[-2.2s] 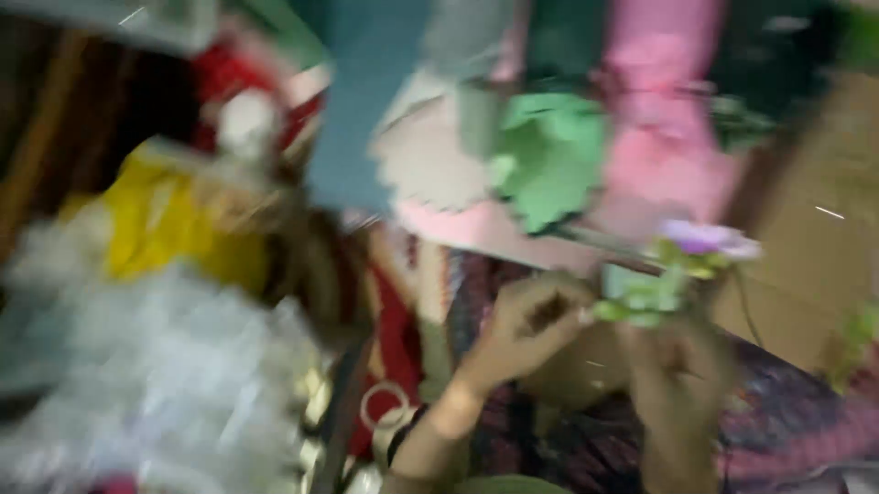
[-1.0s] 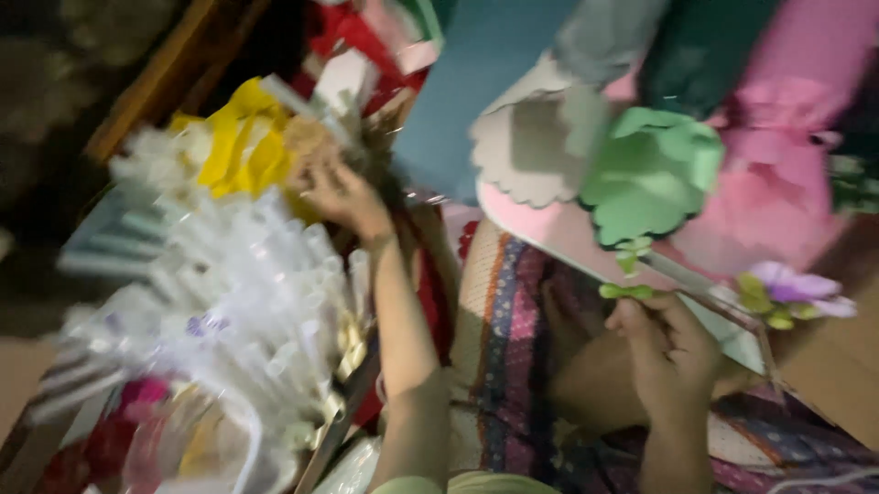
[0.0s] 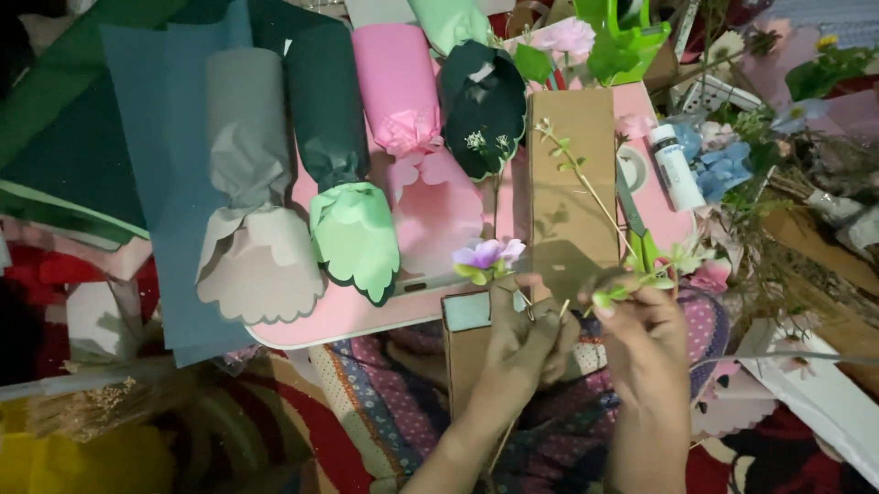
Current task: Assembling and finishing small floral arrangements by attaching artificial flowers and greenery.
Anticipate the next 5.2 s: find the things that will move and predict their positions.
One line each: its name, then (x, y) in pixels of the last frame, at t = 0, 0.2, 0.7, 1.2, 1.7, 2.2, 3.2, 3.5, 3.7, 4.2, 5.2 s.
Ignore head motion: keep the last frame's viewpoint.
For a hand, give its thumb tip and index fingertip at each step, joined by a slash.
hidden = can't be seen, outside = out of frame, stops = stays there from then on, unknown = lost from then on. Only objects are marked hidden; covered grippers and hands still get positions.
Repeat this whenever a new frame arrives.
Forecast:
green leafy sprig: (643, 280) (624, 273) (609, 269) (603, 266) (534, 263) (543, 270) (541, 238) (553, 224) (567, 228) (571, 230) (573, 260)
thin wooden skewer: (533, 384) (539, 359) hidden hidden hidden hidden hidden hidden hidden hidden (516, 374)
left hand: (556, 312)/(546, 288) (565, 310)/(566, 304) (560, 308)/(562, 309) (560, 310)/(567, 318) (524, 306)/(519, 323) (529, 302)/(521, 320) (528, 278)/(523, 299) (535, 264)/(533, 283) (536, 277)/(539, 285) (531, 290)/(527, 283) (547, 307)/(545, 319)
right hand: (597, 309)/(602, 294) (587, 305)/(587, 292) (572, 301)/(582, 294) (568, 300)/(574, 293) (704, 59)/(714, 36) (630, 10)/outside (709, 79)/(707, 86) (588, 278)/(590, 277) (552, 274)/(554, 277) (547, 273)/(553, 277) (562, 295)/(564, 283)

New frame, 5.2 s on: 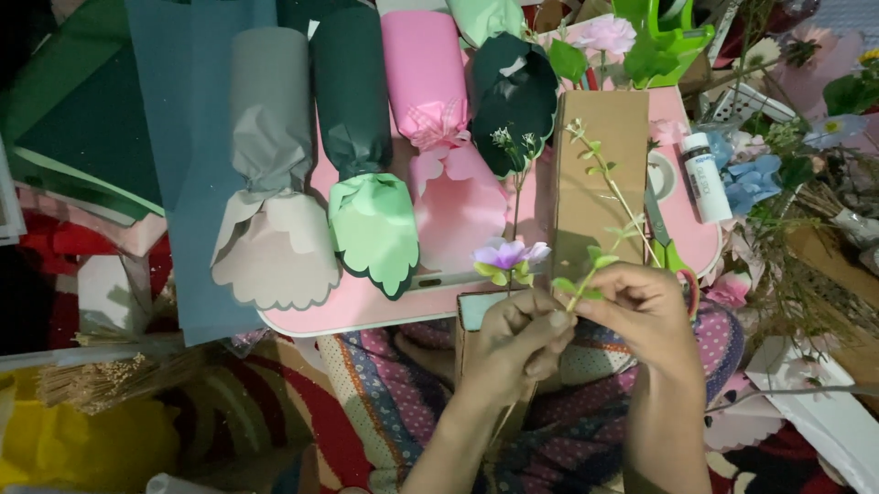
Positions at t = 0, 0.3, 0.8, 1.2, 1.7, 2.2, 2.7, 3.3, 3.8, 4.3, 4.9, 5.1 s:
green leafy sprig: (595, 269) (601, 281) (621, 262) (629, 254) (622, 252) (632, 255) (626, 249) (619, 246) (621, 239) (624, 242) (625, 248) (625, 254)
thin wooden skewer: (529, 381) (547, 384) (572, 325) (583, 319) (582, 320) hidden hidden hidden hidden hidden hidden (569, 381)
left hand: (565, 315)/(562, 327) (573, 326)/(589, 342) (576, 313)/(572, 336) (593, 317)/(589, 328) (580, 308)/(594, 331) (592, 313)/(592, 329) (596, 315)/(589, 326) (590, 313)/(590, 315) (583, 310)/(596, 320) (591, 313)/(595, 326) (588, 318)/(596, 333) (584, 322)/(603, 346)
right hand: (579, 303)/(582, 291) (583, 319)/(579, 302) (603, 295)/(603, 279) (603, 296)/(606, 284) (600, 306)/(597, 289) (607, 304)/(604, 283) (602, 302)/(598, 289) (599, 301)/(595, 285) (595, 301)/(590, 283) (592, 302)/(593, 296) (591, 305)/(593, 287) (600, 308)/(598, 288)

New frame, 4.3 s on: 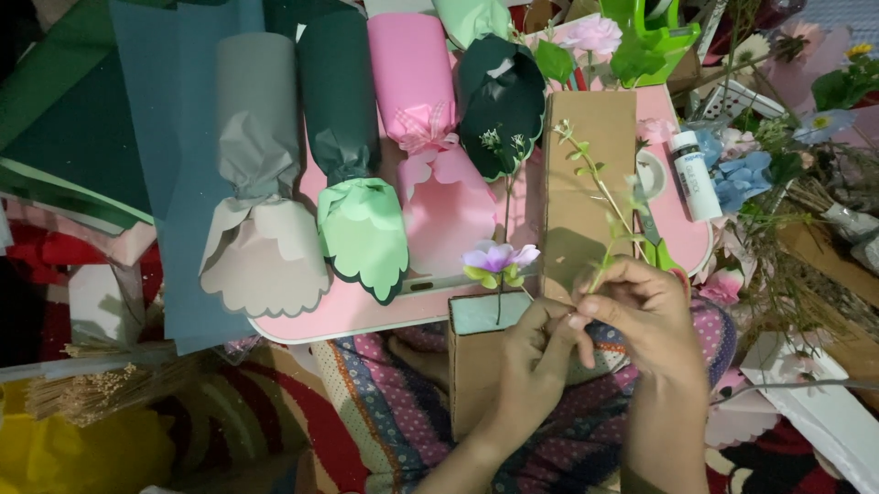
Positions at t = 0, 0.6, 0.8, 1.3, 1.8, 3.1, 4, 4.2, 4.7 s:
green leafy sprig: (611, 244) (613, 250) (613, 255) (613, 268) (645, 238) (495, 178) stops
green sprig on skewer: (592, 170) (592, 170) (592, 170) (592, 170) (592, 170) (578, 185) (664, 188) (711, 229) (640, 227)
thin wooden skewer: hidden hidden (556, 384) (554, 383) (570, 345) (500, 356) stops
purple artificial flower: (500, 258) (500, 258) (500, 258) (500, 258) (500, 258) (500, 258) (497, 286) stops
cardboard box with foam block: (479, 360) (479, 360) (479, 360) (479, 360) (479, 360) (483, 371) stops
left hand: (579, 316)/(585, 329) (577, 320)/(586, 335) (573, 324)/(593, 349) (580, 327)/(595, 343) (556, 374)/(579, 376) (493, 309)/(489, 293) (494, 315)/(493, 305) (491, 316)/(491, 296) (490, 317)/(486, 309)
right hand: (581, 305)/(582, 298) (581, 307)/(582, 289) (590, 310)/(587, 290) (596, 309)/(594, 297) (617, 278)/(621, 253) (590, 210)/(589, 200) (643, 237)/(646, 233) (643, 254)/(645, 260) (565, 290)/(568, 274)

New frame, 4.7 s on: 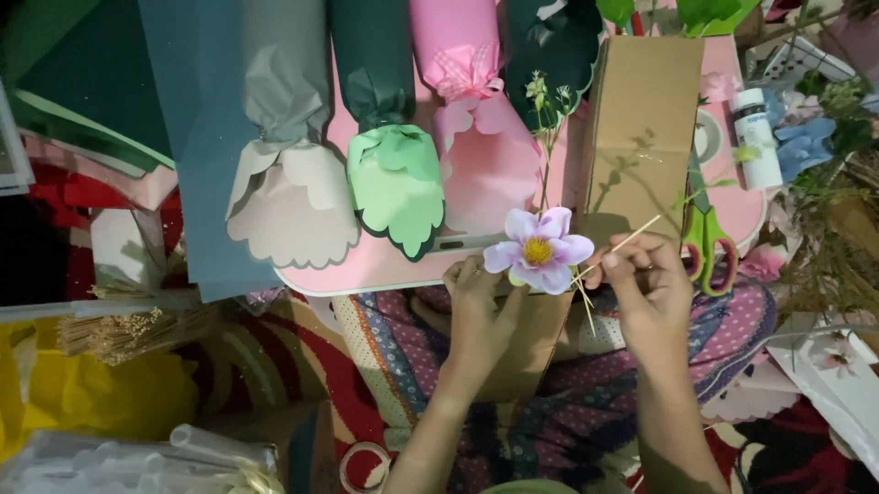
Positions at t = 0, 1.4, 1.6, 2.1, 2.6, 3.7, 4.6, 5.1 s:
green sprig on skewer: (707, 189) (648, 145) stops
green sprig on skewer: hidden hidden (559, 170) (549, 196) (691, 198) (647, 204) (609, 226) (601, 238)
right hand: (611, 257)/(615, 239) (577, 288)/(587, 289) (572, 281)/(589, 292) (617, 300)/(597, 254) (613, 270)/(617, 259) (569, 273)/(575, 265) (562, 282)/(561, 277) (561, 281)/(562, 276)

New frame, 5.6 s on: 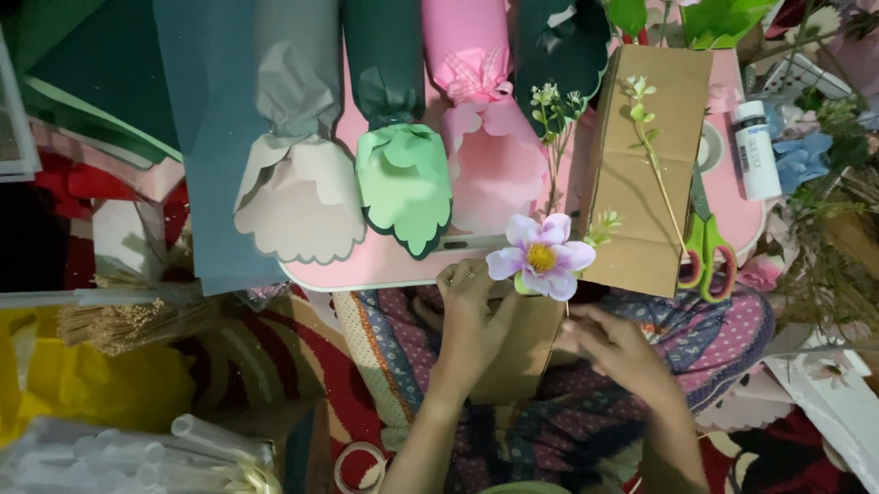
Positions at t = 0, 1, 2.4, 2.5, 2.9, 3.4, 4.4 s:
green leafy sprig: (549, 134) (790, 46) (278, 53) (252, 36) (460, 43) (428, 71) (467, 138)
thin wooden skewer: (567, 310) (701, 207) (457, 244) (411, 193) (497, 181) (483, 196) (495, 222)
purple artificial flower: (540, 257) (570, 258) stops
left hand: (516, 287)/(518, 263) (460, 276)/(472, 261) (479, 282)/(487, 285) (467, 256)/(475, 257) (508, 238)/(512, 234) (503, 249)/(507, 253) (499, 250)/(502, 252)
right hand: (574, 331)/(566, 318) (633, 300)/(635, 295) (560, 347)/(558, 358) (574, 339)/(576, 353) (560, 336)/(565, 343) (558, 329)/(566, 344) (555, 327)/(562, 341)

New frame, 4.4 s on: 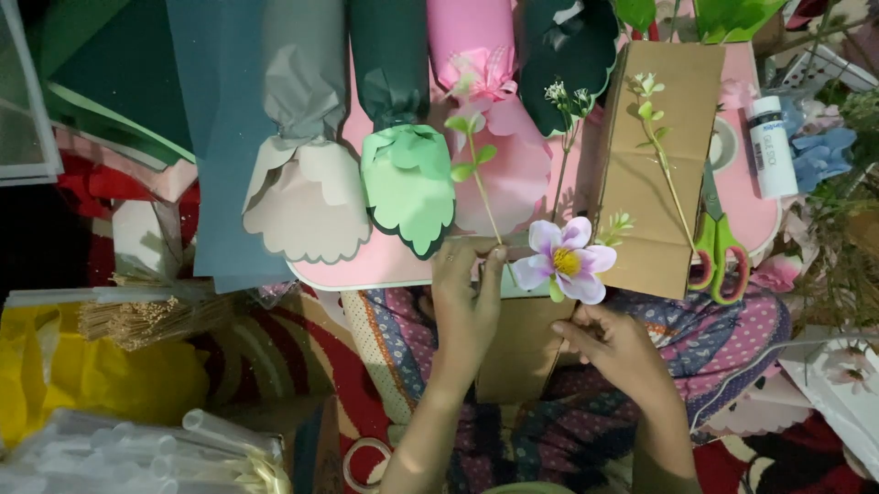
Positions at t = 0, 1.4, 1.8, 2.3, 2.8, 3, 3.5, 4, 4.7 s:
green leafy sprig: (470, 140) (482, 220) (500, 209) (504, 196) stops
purple artificial flower: (564, 261) (564, 261) (564, 261) (578, 256) (582, 256) (588, 248) (579, 258) stops
cardboard box with foam block: (525, 340) (526, 313) (527, 286) (527, 286) (522, 294) (523, 301) (537, 313) stops
left hand: (501, 252)/(505, 254) (507, 266)/(509, 267) (534, 278)/(522, 248) (520, 290)/(503, 279) (584, 258)/(550, 234) (559, 254)/(552, 251) (545, 258)/(549, 253) (541, 262)/(545, 256) (543, 261)/(545, 261)
right hand: (560, 329)/(568, 343) (562, 329)/(578, 349) (628, 360)/(633, 351) (548, 259)/(526, 223) (564, 212)/(547, 215) (582, 214)/(557, 192) (571, 232)/(550, 215) (551, 238)/(560, 241) (555, 223)/(567, 237)

